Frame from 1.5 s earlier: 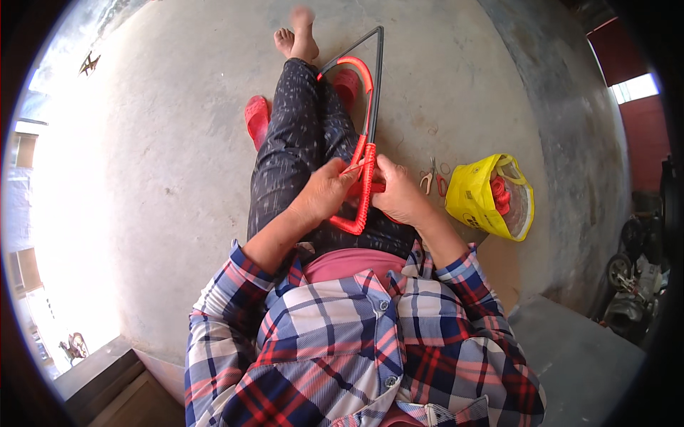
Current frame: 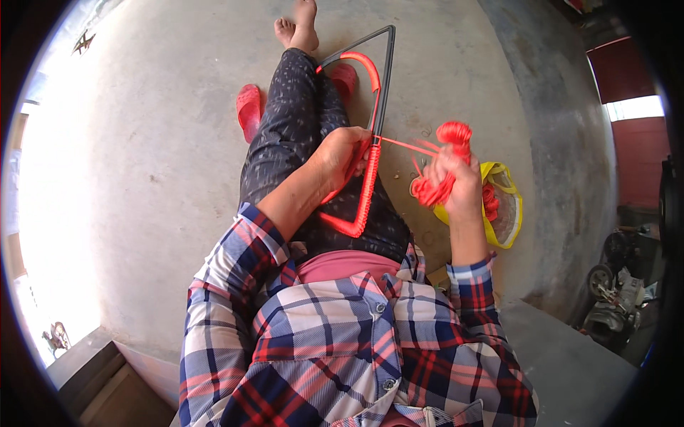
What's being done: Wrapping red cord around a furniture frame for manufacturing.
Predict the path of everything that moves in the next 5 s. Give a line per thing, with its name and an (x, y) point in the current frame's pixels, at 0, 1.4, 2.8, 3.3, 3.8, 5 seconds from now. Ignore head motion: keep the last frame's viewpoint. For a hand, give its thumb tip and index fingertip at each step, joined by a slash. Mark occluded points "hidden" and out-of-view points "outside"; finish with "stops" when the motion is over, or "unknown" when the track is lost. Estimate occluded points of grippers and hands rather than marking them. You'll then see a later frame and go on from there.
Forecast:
black metal furniture frame with red-wrapped ring: (355, 133) (357, 127) (355, 122) (352, 122) (344, 123) (354, 132)
bundle of red cord: (444, 165) (321, 181) (413, 171) (435, 191) (398, 188) (488, 169)
left hand: (368, 141)/(374, 142) (328, 192)/(337, 187) (368, 145)/(377, 143) (365, 146)/(369, 146) (344, 139)/(336, 145) (355, 147)/(361, 128)
right hand: (445, 155)/(445, 156) (404, 156)/(396, 150) (411, 160)/(411, 155) (427, 189)/(433, 180) (403, 199)/(395, 181) (501, 151)/(493, 142)

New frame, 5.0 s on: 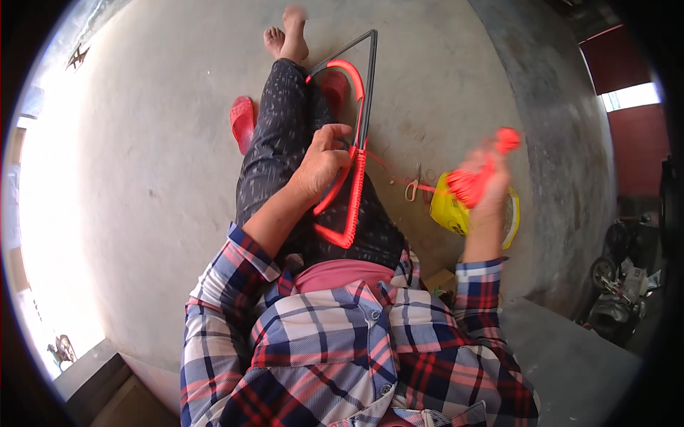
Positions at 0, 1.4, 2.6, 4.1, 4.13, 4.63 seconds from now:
bundle of red cord: (481, 171) (385, 181) (423, 193) (459, 149) (470, 154) (397, 187)
left hand: (347, 156)/(352, 136) (363, 155)/(365, 165) (353, 147)/(355, 149) (353, 145)/(360, 139) (359, 146)/(366, 142) (364, 155)/(370, 153)
right hand: (494, 151)/(485, 143) (367, 164)/(364, 173) (424, 167)/(410, 168) (503, 149)/(490, 130) (518, 153)/(506, 135) (390, 174)/(388, 165)

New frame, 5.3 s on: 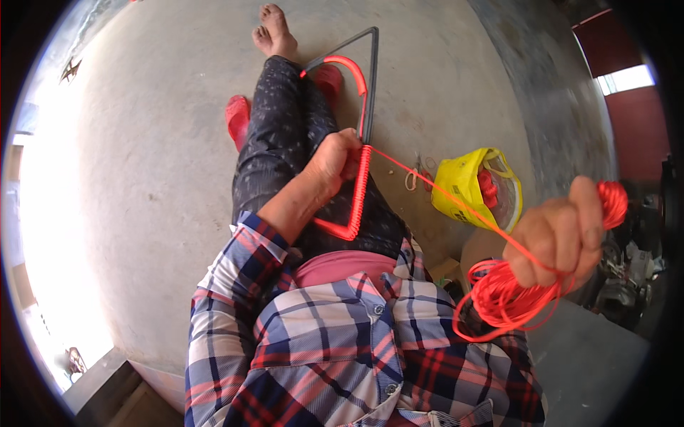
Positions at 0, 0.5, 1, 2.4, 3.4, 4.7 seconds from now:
bundle of red cord: (540, 267) (434, 177) (331, 160) (461, 184) (330, 191) (429, 160)
left hand: (357, 143)/(359, 144) (323, 117)/(321, 117) (323, 139)/(317, 143) (345, 141)/(350, 145) (312, 198)/(317, 190) (351, 144)/(359, 142)
right hand: (596, 253)/(591, 231) (432, 189)/(422, 161) (376, 167)/(373, 141) (459, 175)/(456, 182) (354, 189)/(345, 181) (428, 140)/(429, 135)

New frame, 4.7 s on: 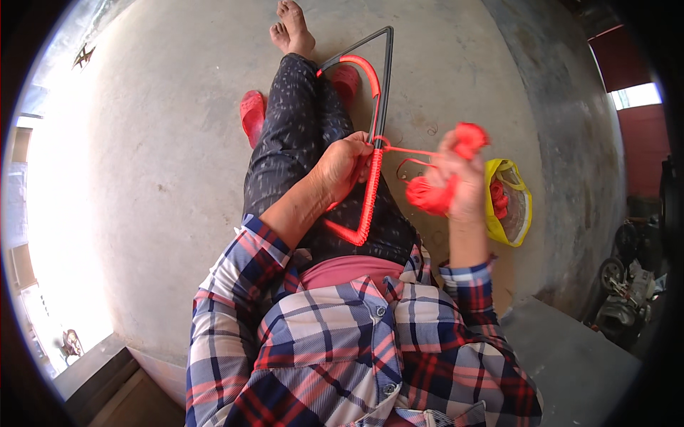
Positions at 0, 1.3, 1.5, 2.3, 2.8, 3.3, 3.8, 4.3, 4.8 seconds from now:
bundle of red cord: (447, 171) (351, 168) (397, 174) (421, 161) (448, 200) (408, 198) (352, 188) (464, 108) (450, 172)
left hand: (370, 148)/(378, 146) (345, 141)/(343, 141) (378, 131)/(382, 137) (367, 139)/(373, 140) (365, 140)/(371, 149) (409, 188)/(419, 168) (344, 189)/(351, 178) (366, 144)/(372, 141) (373, 148)/(375, 146)
right hand: (447, 150)/(449, 146) (397, 172)/(394, 145) (400, 176)/(408, 138) (414, 131)/(418, 142) (449, 176)/(449, 181) (434, 184)/(390, 180) (381, 178)/(373, 173) (497, 131)/(482, 109) (453, 148)/(452, 138)

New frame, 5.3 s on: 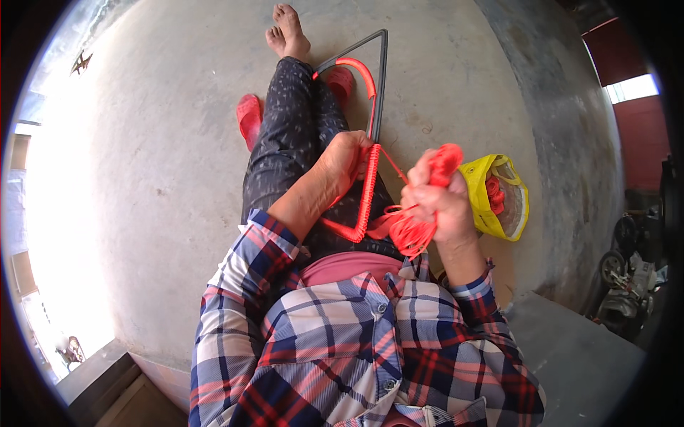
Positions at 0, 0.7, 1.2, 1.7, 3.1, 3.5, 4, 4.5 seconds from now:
black metal furniture frame with red-wrapped ring: (353, 136) (450, 119) (424, 127) (258, 205) (255, 213) (254, 220) (248, 207) (251, 212)
bundle of red cord: (425, 203) (507, 238) (430, 234) (376, 215) (362, 244) (363, 241) (389, 221) (368, 232)
left hand: (369, 145)/(373, 145) (456, 192)/(434, 175) (435, 212)/(413, 185) (344, 207)/(347, 227) (330, 227)/(329, 206) (334, 243)/(326, 203) (326, 181)/(323, 172) (324, 191)/(327, 172)
right hand: (420, 189)/(429, 177) (512, 248)/(508, 227) (408, 235)/(406, 199) (366, 224)/(357, 199) (367, 249)/(344, 207) (369, 241)/(345, 204) (379, 233)/(362, 205) (364, 238)/(345, 221)

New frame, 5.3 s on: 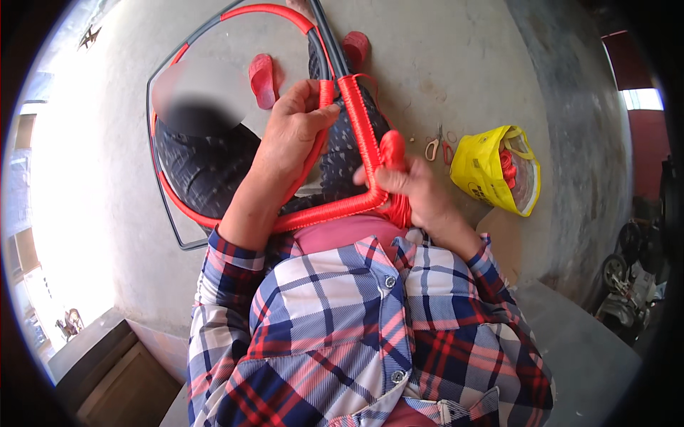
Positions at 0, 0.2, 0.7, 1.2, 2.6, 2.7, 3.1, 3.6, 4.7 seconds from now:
black metal furniture frame with red-wrapped ring: (256, 117) (257, 119) (242, 128) (240, 137) (240, 146) (241, 145) (243, 144) (241, 134) (255, 118)
bundle of red cord: (394, 179) (385, 159) (388, 166) (371, 191) (376, 150) (395, 161) (508, 128) (396, 156) (511, 158)
left hand: (337, 106)/(337, 96) (336, 119)/(339, 105) (320, 169)/(318, 139) (317, 210)/(329, 163) (277, 132)/(312, 132) (280, 132)/(313, 133) (286, 132)/(327, 136) (325, 129)/(332, 145) (337, 116)/(359, 158)
right hand: (379, 160)/(363, 164) (366, 140)/(354, 136) (404, 167)/(366, 153) (353, 188)/(322, 154) (397, 128)/(390, 106) (413, 142)/(401, 122) (519, 105)/(512, 97) (375, 142)/(373, 140) (525, 136)/(520, 128)

